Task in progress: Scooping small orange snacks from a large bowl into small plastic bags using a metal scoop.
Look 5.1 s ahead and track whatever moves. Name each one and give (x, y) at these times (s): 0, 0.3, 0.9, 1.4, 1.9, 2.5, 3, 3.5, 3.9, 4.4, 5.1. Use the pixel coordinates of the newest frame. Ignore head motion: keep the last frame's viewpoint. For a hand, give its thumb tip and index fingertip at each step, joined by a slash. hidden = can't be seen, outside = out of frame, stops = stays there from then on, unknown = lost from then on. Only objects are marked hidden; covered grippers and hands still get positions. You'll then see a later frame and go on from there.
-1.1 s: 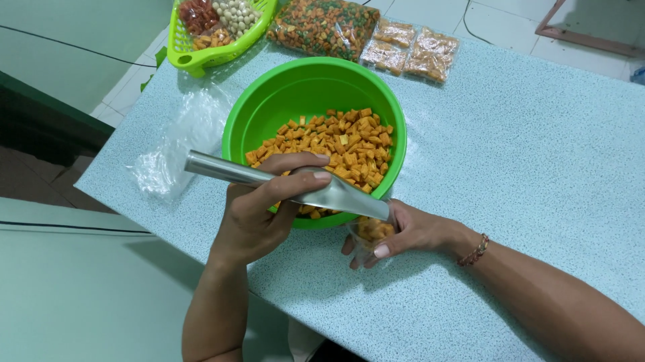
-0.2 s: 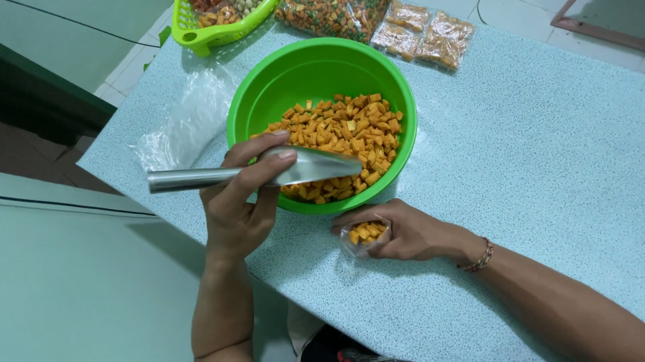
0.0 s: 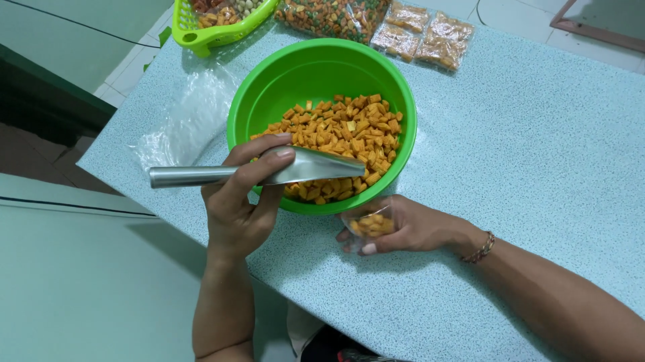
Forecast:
metal scoop: (266, 171) (268, 170) (267, 171) (282, 177) (260, 178) (278, 176) (280, 192) (261, 186) (260, 190) (254, 192) (263, 198)
left hand: (282, 168)/(288, 156) (287, 172)/(292, 157) (291, 174)/(285, 159) (307, 178)/(309, 170) (289, 175)/(287, 168) (301, 175)/(303, 165) (305, 186)/(304, 181) (288, 177)/(287, 173) (288, 183)/(288, 178) (283, 188)/(280, 181) (291, 190)/(293, 188)
right hand: (364, 253)/(341, 226) (368, 254)/(345, 225) (367, 258)/(341, 222) (368, 258)/(339, 227) (369, 258)/(338, 225) (370, 257)/(339, 225) (371, 257)/(340, 224) (370, 256)/(338, 222) (368, 251)/(337, 228) (360, 253)/(352, 243) (360, 260)/(336, 228)

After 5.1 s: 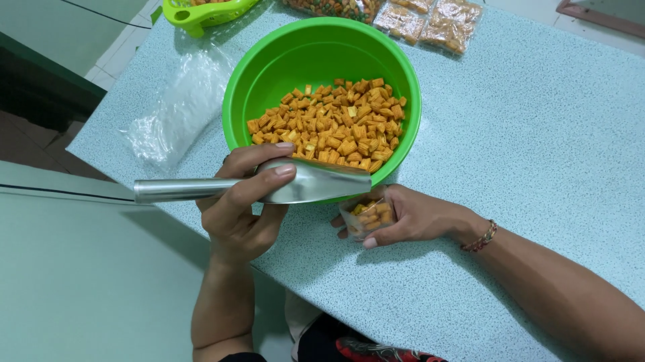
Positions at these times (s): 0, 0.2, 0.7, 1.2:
metal scoop: (262, 185) (262, 188) (243, 142) (249, 127)
left hand: (291, 177)/(294, 174) (294, 180)/(295, 175) (268, 149)/(237, 110) (291, 143)/(270, 101)
right hand: (362, 249)/(337, 217) (365, 247)/(336, 212) (363, 248)/(334, 218) (369, 215)/(335, 208)

